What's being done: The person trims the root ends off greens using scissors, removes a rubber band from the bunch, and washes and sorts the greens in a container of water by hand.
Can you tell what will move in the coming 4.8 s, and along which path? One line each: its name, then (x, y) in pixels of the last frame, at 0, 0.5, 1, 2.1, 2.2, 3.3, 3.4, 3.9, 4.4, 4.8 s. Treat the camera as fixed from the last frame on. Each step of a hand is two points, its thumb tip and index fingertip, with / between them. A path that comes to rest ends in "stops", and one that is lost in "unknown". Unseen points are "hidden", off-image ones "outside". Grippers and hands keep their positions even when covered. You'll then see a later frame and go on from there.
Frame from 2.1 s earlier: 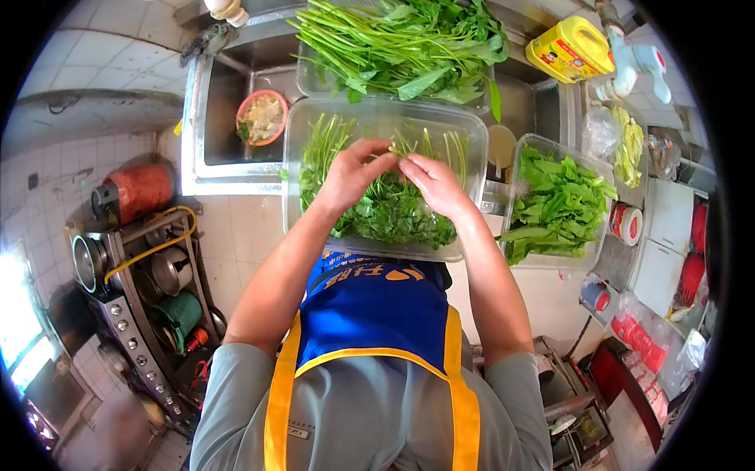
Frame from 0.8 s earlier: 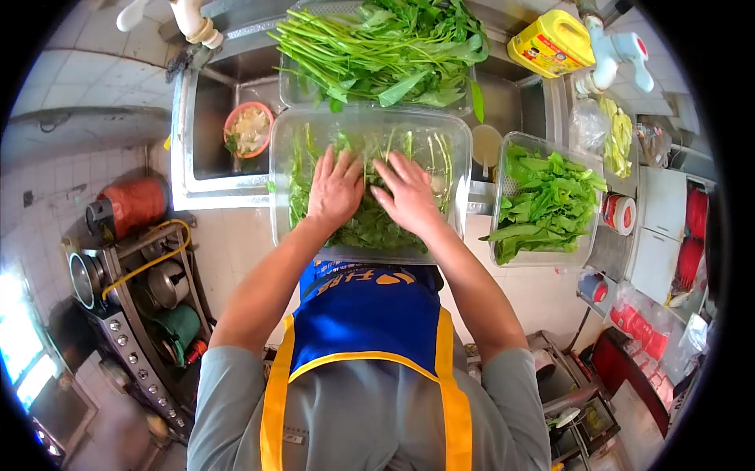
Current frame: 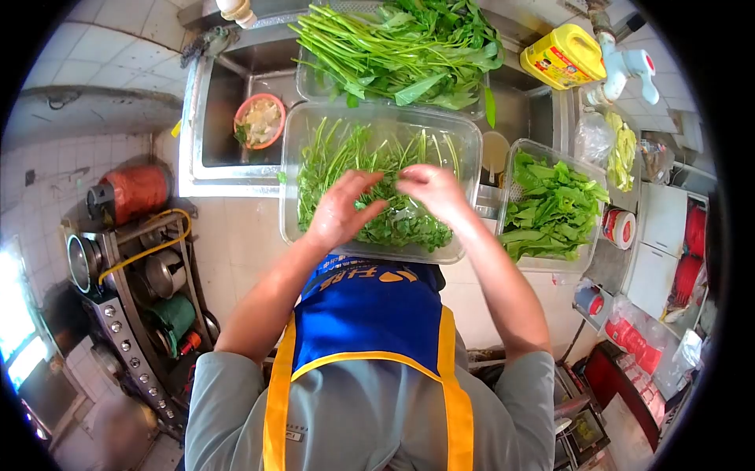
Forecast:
left hand: (380, 204)/(379, 179) (259, 140)/(263, 137) (323, 163)/(324, 151) (357, 179)/(357, 172) (353, 191)/(354, 183) (260, 163)/(257, 136) (312, 175)/(310, 145) (410, 204)/(411, 187) (392, 200)/(389, 193) (388, 194)/(386, 190)
right hand: (399, 185)/(398, 175) (399, 165)/(402, 152) (398, 158)/(398, 155) (375, 179)/(372, 177) (368, 184)/(361, 184) (450, 175)/(453, 160) (428, 187)/(434, 165) (433, 189)/(430, 175) (426, 205)/(429, 197) (423, 207)/(427, 197)

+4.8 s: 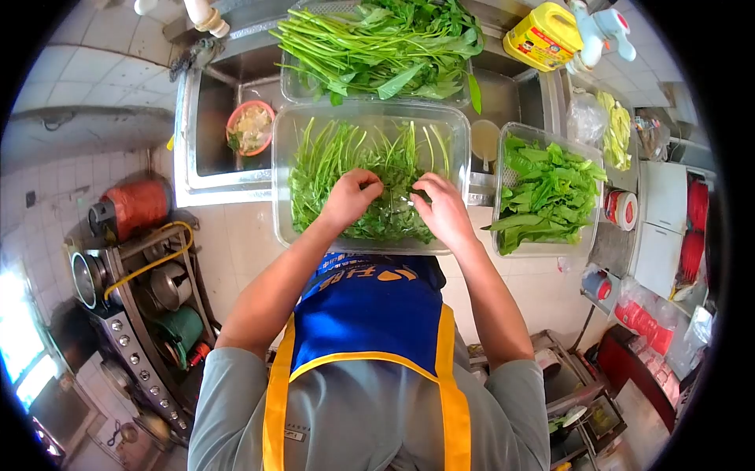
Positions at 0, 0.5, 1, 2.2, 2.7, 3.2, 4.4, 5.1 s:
bunch of cilantro: (373, 188) (361, 184) (346, 187) hidden hidden hidden hidden hidden
left hand: (378, 188)/(377, 184) (356, 199)/(367, 201) (210, 151)/(233, 151) (475, 280)/(469, 278) (610, 294)/(607, 291) (603, 324)/(601, 324) (633, 339)/(631, 338) (636, 341)/(634, 341)
right hand: (415, 198)/(418, 189) (394, 199)/(398, 195) (390, 205)/(406, 187) (532, 392)/(532, 386) (587, 390)/(586, 388) (611, 396)/(611, 395) (638, 384)/(637, 383) (652, 368)/(652, 367)

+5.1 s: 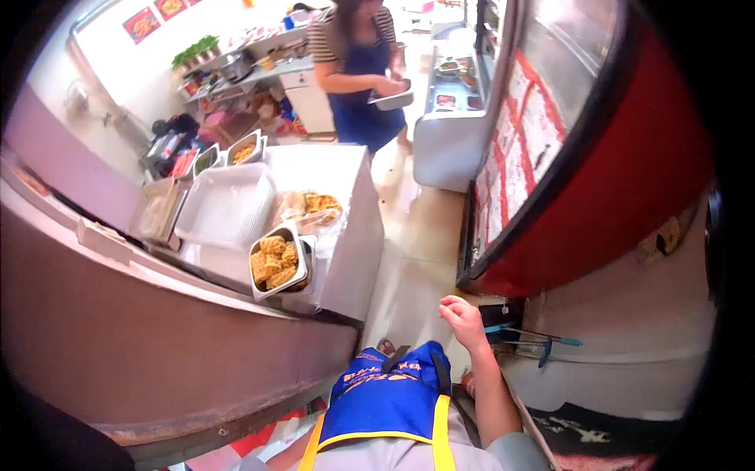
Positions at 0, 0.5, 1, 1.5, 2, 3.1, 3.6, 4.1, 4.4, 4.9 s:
left hand: (329, 410)/(330, 411) (362, 437)/(366, 437) (354, 459)/(359, 457) outside outside outside outside outside outside outside
right hand: (442, 312)/(441, 310) (387, 320)/(391, 317) (348, 410)/(354, 404) outside outside outside outside outside stops

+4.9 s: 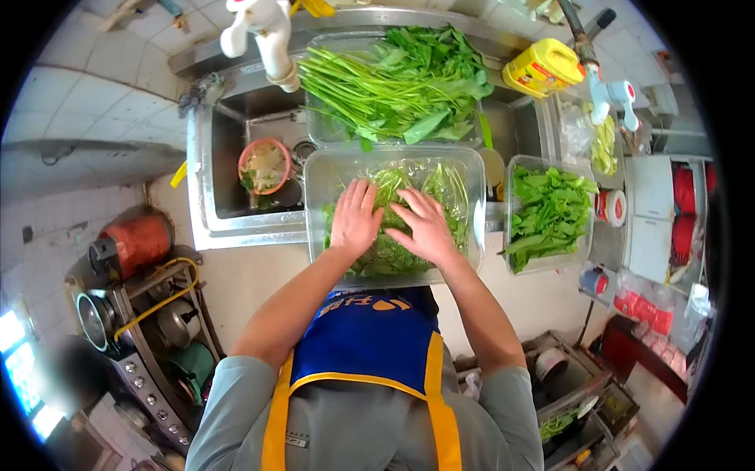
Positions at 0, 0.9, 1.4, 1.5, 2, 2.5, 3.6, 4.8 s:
bunch of cilantro: (389, 224) (397, 229) (399, 231) (401, 231) (399, 230) (405, 229) (402, 232) (391, 229)
left hand: (380, 210)/(372, 183) (428, 199)/(423, 192) (411, 199)/(404, 188) (405, 196)/(397, 188) (423, 204)/(420, 200) (427, 188)/(418, 173) (421, 208)/(417, 206) (387, 212)/(382, 208)
right hand: (392, 231)/(393, 202) (426, 212)/(425, 210) (439, 205)/(438, 213) (446, 204)/(445, 216) (426, 212)/(424, 208) (444, 204)/(439, 205) (433, 211)/(431, 209) (404, 223)/(404, 225)

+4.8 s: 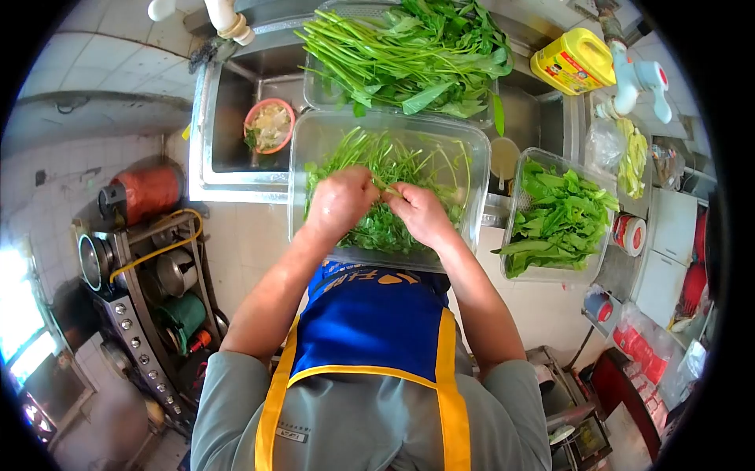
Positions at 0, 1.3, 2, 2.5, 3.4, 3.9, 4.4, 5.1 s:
left hand: (369, 182)/(365, 178) (361, 170)/(360, 157) (353, 164)/(349, 159) (352, 164)/(347, 165) (370, 178)/(369, 175) (344, 155)/(345, 161) (375, 184)/(374, 153) (376, 183)/(381, 158)
right hand: (385, 197)/(388, 200) (374, 166)/(378, 157) (374, 171)/(378, 168) (379, 176)/(382, 175) (379, 170)/(380, 172) (381, 184)/(382, 191) (396, 196)/(405, 161) (404, 190)/(414, 159)

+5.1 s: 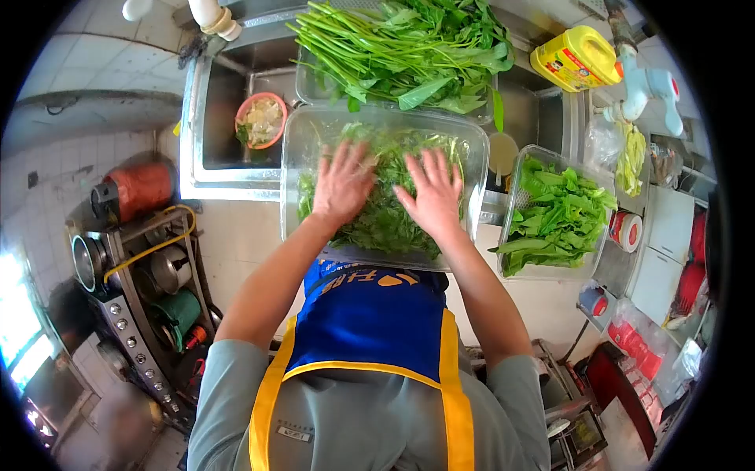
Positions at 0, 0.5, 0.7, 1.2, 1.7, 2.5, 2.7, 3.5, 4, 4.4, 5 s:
left hand: (371, 180)/(376, 155) (373, 172)/(362, 147) (364, 169)/(361, 146) (375, 180)/(369, 157) (362, 160)/(334, 132) (360, 165)/(360, 160) (364, 169)/(366, 163) (359, 162)/(363, 159) (360, 162)/(364, 158) (367, 174)/(358, 146) (376, 193)/(369, 166)
right hand: (400, 187)/(410, 155) (404, 182)/(421, 153) (410, 177)/(429, 146) (398, 178)/(414, 149) (404, 169)/(430, 141) (391, 165)/(389, 156) (389, 161)/(391, 151) (413, 144)/(397, 146) (403, 168)/(405, 154) (406, 183)/(419, 153) (407, 200)/(420, 169)

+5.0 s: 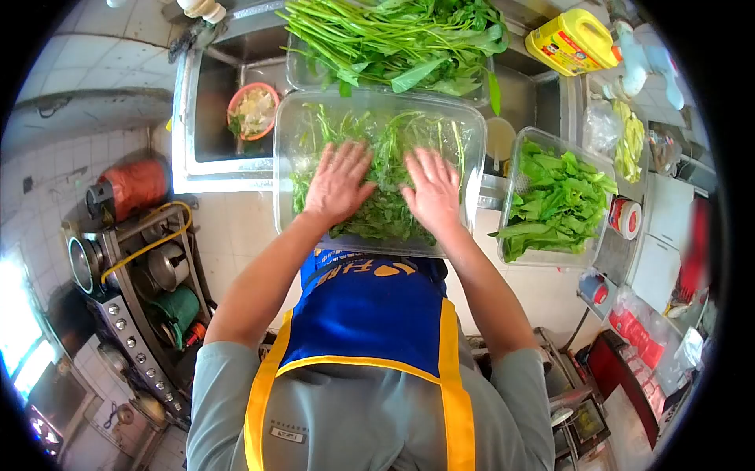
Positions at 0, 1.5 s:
left hand: (371, 179)/(363, 151) (364, 165)/(363, 158)
right hand: (403, 185)/(415, 153) (375, 162)/(378, 154)

